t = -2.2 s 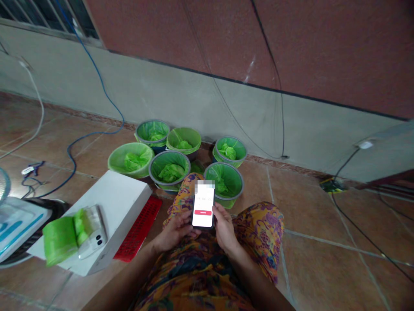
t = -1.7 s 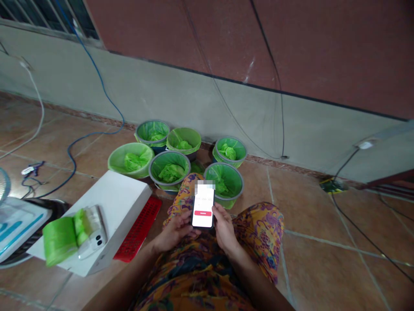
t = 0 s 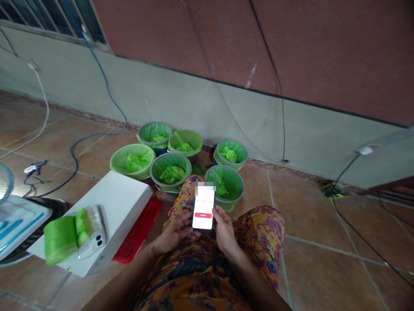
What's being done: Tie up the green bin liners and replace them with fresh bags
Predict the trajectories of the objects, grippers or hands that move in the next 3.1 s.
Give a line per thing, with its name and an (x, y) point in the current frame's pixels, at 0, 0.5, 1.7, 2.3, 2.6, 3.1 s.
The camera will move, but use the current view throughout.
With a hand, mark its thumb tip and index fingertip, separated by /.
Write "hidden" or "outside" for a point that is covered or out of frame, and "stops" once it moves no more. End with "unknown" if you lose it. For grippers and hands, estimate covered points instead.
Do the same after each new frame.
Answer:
smartphone with lit screen: (204, 206) (204, 207) (129, 197) stops
left hand: (196, 231)/(202, 215) (197, 231)/(203, 214) (138, 214)/(135, 205) unknown
right hand: (213, 210)/(209, 205) (213, 210)/(209, 204) (217, 208)/(214, 207) (212, 208)/(209, 207) (213, 208)/(209, 206) (224, 208)/(221, 206)

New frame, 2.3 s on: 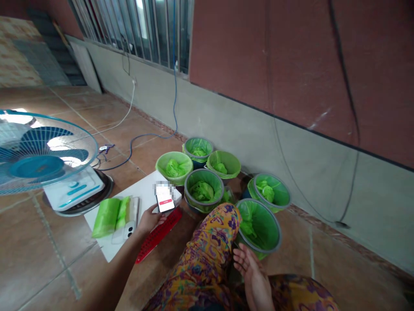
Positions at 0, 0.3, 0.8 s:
right hand: (248, 253)/(241, 247) (249, 252)/(242, 247) (265, 261)/(257, 254)

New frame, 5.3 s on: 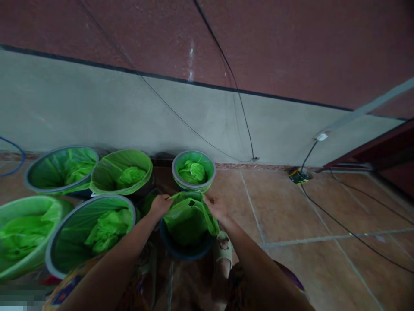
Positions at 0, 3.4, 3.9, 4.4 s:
left hand: (174, 200)/(174, 204) (158, 215)/(159, 216) (167, 217)/(167, 218) (170, 217)/(176, 210)
right hand: (205, 201)/(205, 205) (218, 219)/(218, 224) unknown

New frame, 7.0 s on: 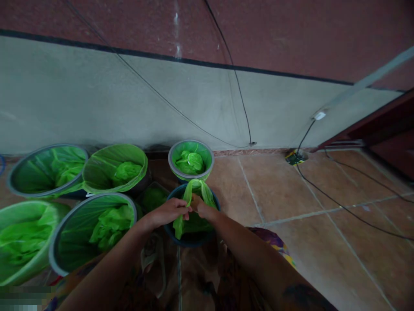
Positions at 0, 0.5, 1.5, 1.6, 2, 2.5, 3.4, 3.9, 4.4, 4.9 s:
green drawstring bin liner: (193, 214) (192, 216) (192, 211) (192, 213) (189, 209) (196, 215) (195, 218) (196, 227) (191, 220) (194, 222)
left hand: (192, 211)/(188, 220) (186, 206)/(182, 210) (184, 199)/(179, 208) (183, 198)/(178, 207) (168, 189)/(163, 196) (181, 175)/(183, 174) (199, 190)/(200, 195) (212, 209)/(213, 216) (200, 196)/(200, 201) (200, 197)/(204, 199)
right hand: (185, 208)/(184, 200) (185, 194)/(186, 194) (204, 223)/(213, 217) unknown

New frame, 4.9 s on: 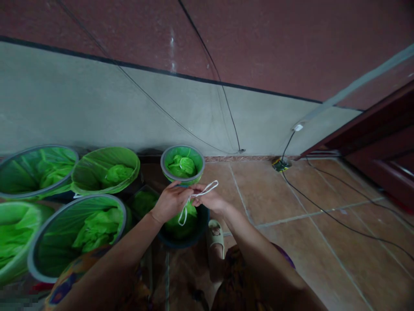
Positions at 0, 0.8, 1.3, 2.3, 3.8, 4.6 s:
left hand: (189, 197)/(193, 198) (184, 194)/(183, 199) (193, 201)/(191, 201) (188, 190)/(189, 194) (185, 199)/(189, 203) (173, 214)/(177, 201)
right hand: (190, 197)/(186, 192) (200, 192)/(196, 195) (187, 193)/(193, 200) (187, 198)/(185, 186) (187, 203)/(188, 200) (188, 216)/(184, 194)

